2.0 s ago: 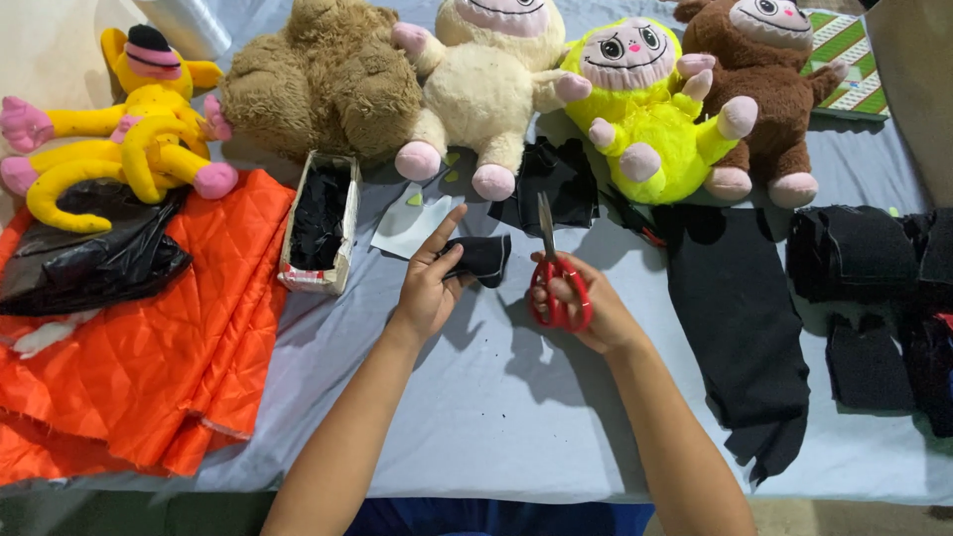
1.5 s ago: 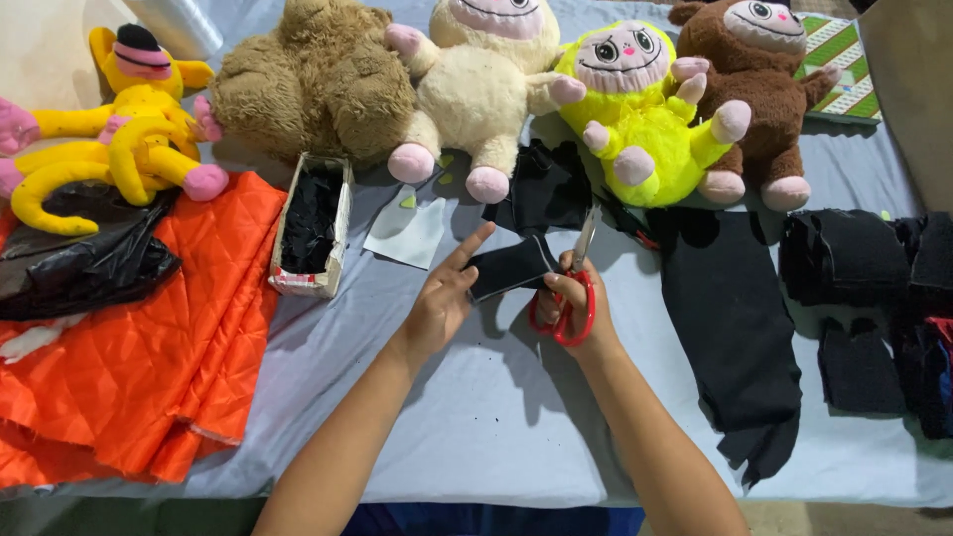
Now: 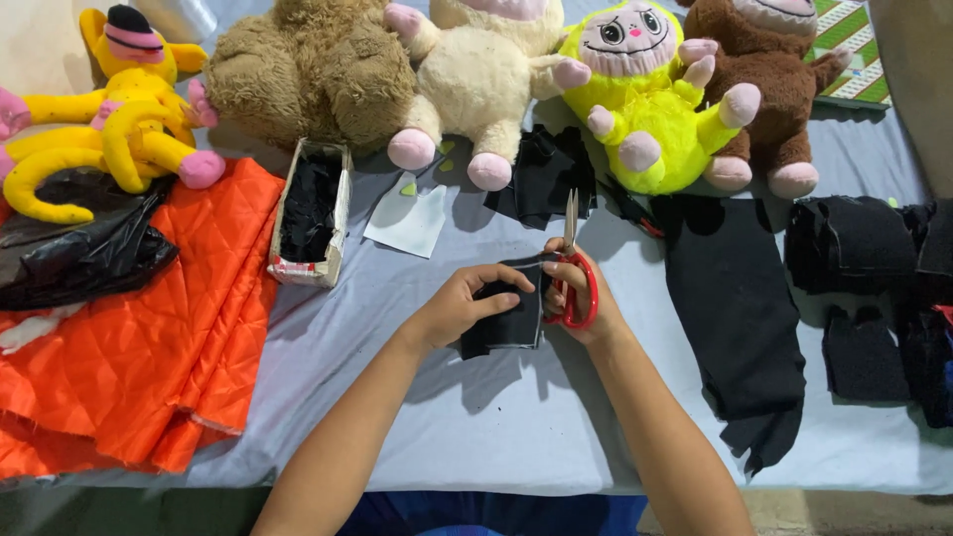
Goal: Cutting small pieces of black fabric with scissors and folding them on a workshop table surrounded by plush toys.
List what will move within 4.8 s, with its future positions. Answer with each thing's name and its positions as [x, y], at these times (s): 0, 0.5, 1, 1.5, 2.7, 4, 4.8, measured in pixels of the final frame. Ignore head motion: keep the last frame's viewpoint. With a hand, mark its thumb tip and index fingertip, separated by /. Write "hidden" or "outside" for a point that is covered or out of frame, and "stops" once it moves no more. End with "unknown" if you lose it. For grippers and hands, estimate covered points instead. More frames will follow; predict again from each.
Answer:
red-handled scissors: [572, 264] [560, 255] [534, 280] [521, 299] [520, 298] [519, 299] [533, 285]
small black fabric piece: [506, 314] [482, 252] [460, 235] [451, 233] [460, 240] [453, 238] [443, 233]
left hand: [519, 305]/[529, 290] [490, 232]/[486, 196] [478, 238]/[458, 189] [479, 252]/[456, 185] [484, 262]/[467, 190] [479, 257]/[457, 184] [474, 257]/[448, 185]
right hand: [548, 269]/[547, 249] [529, 277]/[543, 224] [518, 292]/[511, 251] [508, 320]/[487, 286] [508, 313]/[487, 288] [504, 312]/[488, 290] [515, 288]/[500, 273]

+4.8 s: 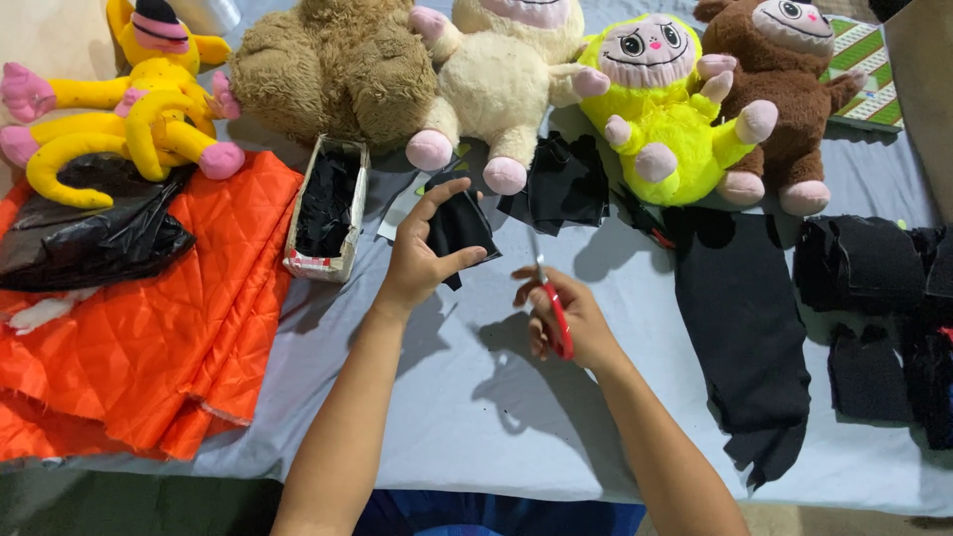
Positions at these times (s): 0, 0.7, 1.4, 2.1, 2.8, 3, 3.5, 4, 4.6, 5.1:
red-handled scissors: [546, 287] [545, 254] [542, 289] [524, 282] stops
small black fabric piece: [462, 232] [491, 260] [446, 222] [465, 233] [471, 233] [475, 235] stops
left hand: [491, 257]/[469, 184] [509, 249]/[516, 229] [458, 221]/[441, 170] [483, 254]/[469, 180] [490, 258]/[477, 182] [493, 261]/[480, 183] [500, 266]/[486, 186] [497, 263]/[482, 179] [498, 261]/[479, 176] [496, 261]/[475, 174]
right hand: [529, 290]/[514, 274] [517, 265]/[534, 226] [542, 295]/[501, 262] [512, 291]/[486, 260] [510, 285]/[487, 268] [512, 287]/[486, 274] [514, 290]/[499, 282] [514, 296]/[490, 284] [511, 286]/[490, 274] [510, 281]/[496, 282]

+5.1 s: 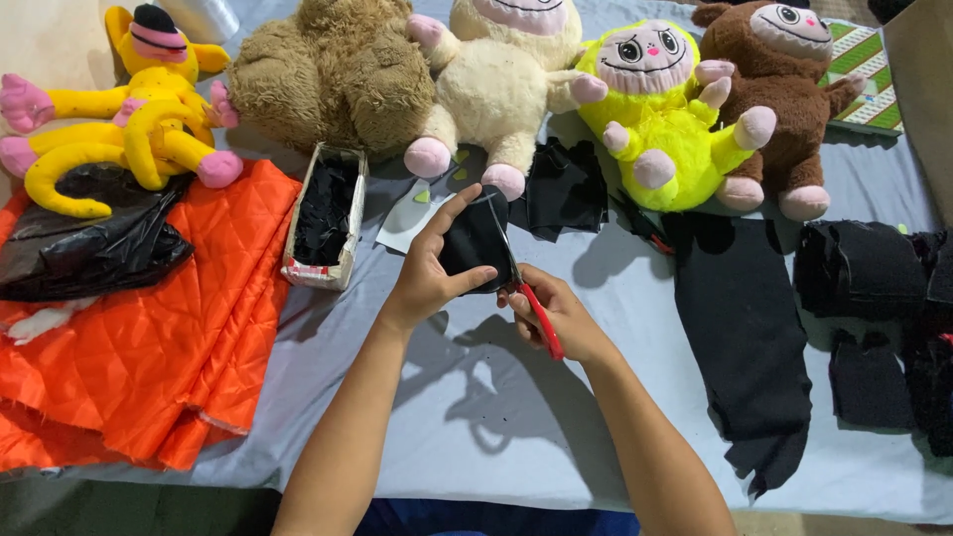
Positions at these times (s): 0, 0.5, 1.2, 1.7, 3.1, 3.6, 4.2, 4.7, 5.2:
red-handled scissors: [524, 289] [523, 288] [521, 288] [521, 288] [567, 255] [565, 250] [533, 297] stops
small black fabric piece: [478, 243] [475, 242] [474, 242] [474, 242] [506, 274] [493, 276] [464, 250] [479, 257] [484, 260]
left hand: [494, 271]/[473, 185] [492, 269]/[471, 184] [495, 271]/[472, 185] [493, 272]/[472, 185] [505, 260]/[514, 227] [490, 249]/[502, 228] [478, 241]/[471, 201] [496, 262]/[494, 216] [502, 268]/[500, 219]
right hand: [508, 292]/[494, 292] [505, 298]/[496, 297] [506, 300]/[493, 294] [506, 300]/[491, 291] [534, 256]/[543, 249] [534, 264]/[545, 229] [521, 307]/[496, 263] [512, 296]/[490, 275] [509, 296]/[491, 284]

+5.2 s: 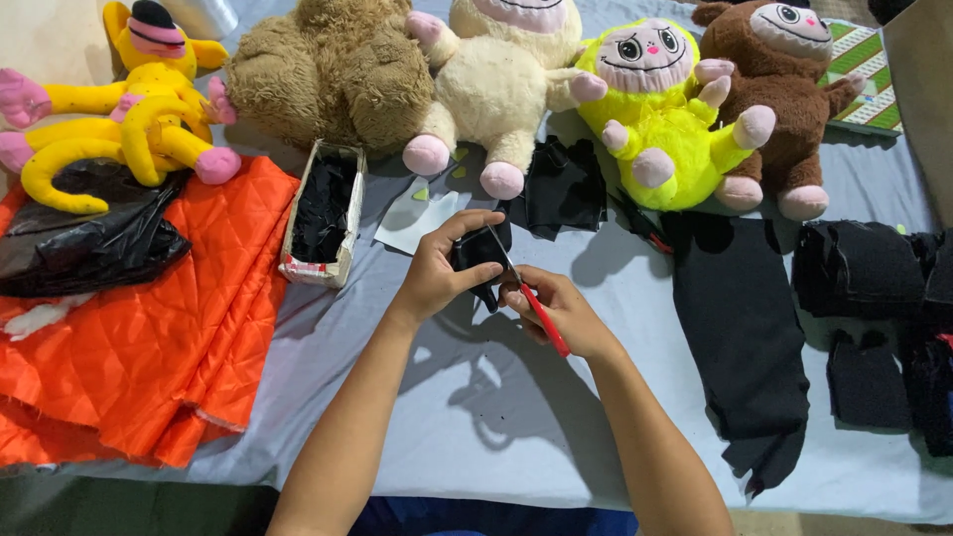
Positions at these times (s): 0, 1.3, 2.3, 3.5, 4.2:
red-handled scissors: [526, 289] [524, 288] [571, 265] [541, 290] [587, 262]
small black fabric piece: [482, 258] [479, 256] [514, 298] [496, 301] [527, 281]
left hand: [500, 266]/[498, 216] [497, 269]/[496, 202] [539, 305]/[544, 230] [507, 269]/[506, 283] [481, 237]/[511, 233]
right hand: [507, 294]/[489, 281] [512, 299]/[497, 287] [534, 271]/[540, 256] [512, 303]/[513, 292] [567, 245]/[566, 245]

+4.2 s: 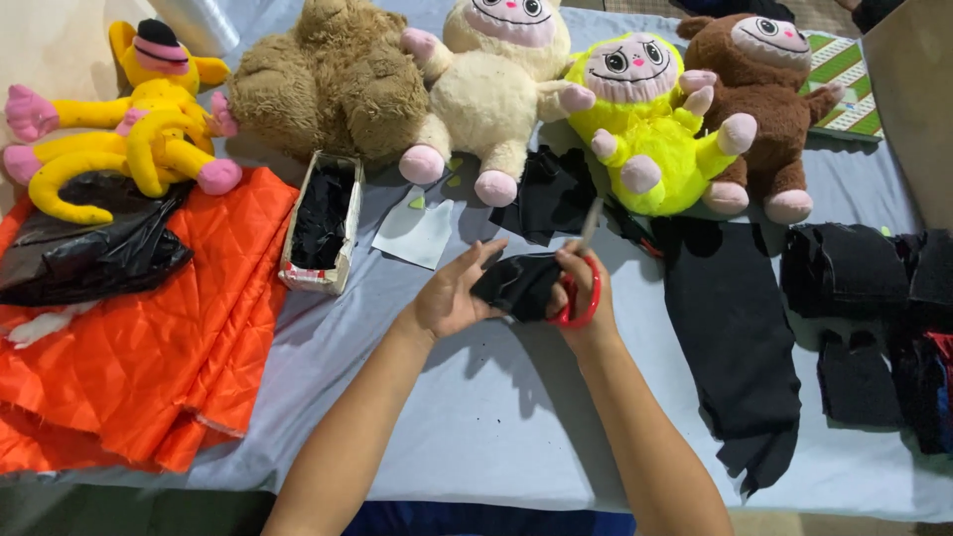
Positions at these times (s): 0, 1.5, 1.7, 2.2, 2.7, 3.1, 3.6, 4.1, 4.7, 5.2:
red-handled scissors: [579, 266] [554, 255] [555, 252] [545, 290] [515, 297] [516, 297] stops
small black fabric piece: [521, 286] [492, 248] [480, 236] [457, 221] [461, 224] [469, 228] [473, 223] [471, 220] [467, 220] [464, 218]
left hand: [476, 243]/[505, 240] [476, 220]/[487, 203] [491, 223]/[480, 194] [463, 219]/[446, 176] [470, 235]/[450, 176] [482, 237]/[450, 174] [485, 253]/[452, 176] [484, 252]/[448, 168] stops
right hand: [560, 250]/[559, 250] [528, 259]/[539, 232] [528, 263]/[547, 222] [556, 297]/[522, 237] [532, 317]/[486, 250] [519, 324]/[496, 251] [520, 309]/[492, 263] [516, 296]/[493, 270] [509, 303]/[490, 270] [506, 302]/[489, 271]

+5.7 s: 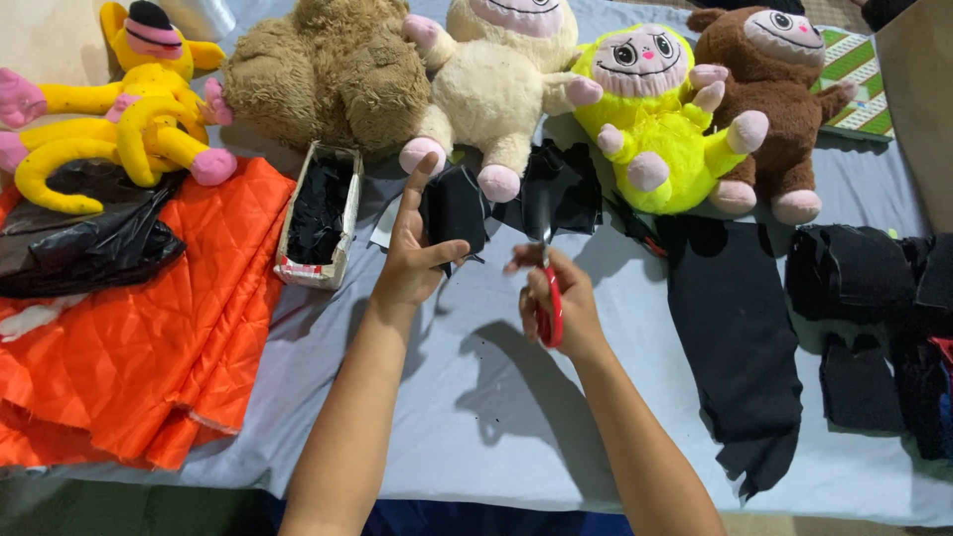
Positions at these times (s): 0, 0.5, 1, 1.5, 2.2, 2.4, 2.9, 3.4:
red-handled scissors: [548, 275] [551, 256] [531, 255] [536, 282] [516, 279] stops
small black fabric piece: [453, 213] [496, 255] [482, 239] [449, 219] [476, 225] [476, 224] [476, 223] [470, 220]
left hand: [469, 249]/[433, 158] [507, 241]/[508, 203] [487, 228]/[482, 195] [469, 223]/[440, 171] [494, 247]/[461, 179] [498, 250]/[461, 180] [497, 244]/[456, 173] [492, 242]/[448, 167]
right hand: [532, 272]/[515, 249] [525, 258]/[530, 244] [528, 276]/[539, 238] [544, 273]/[494, 258] [507, 283]/[479, 263] [501, 280]/[481, 277] stops

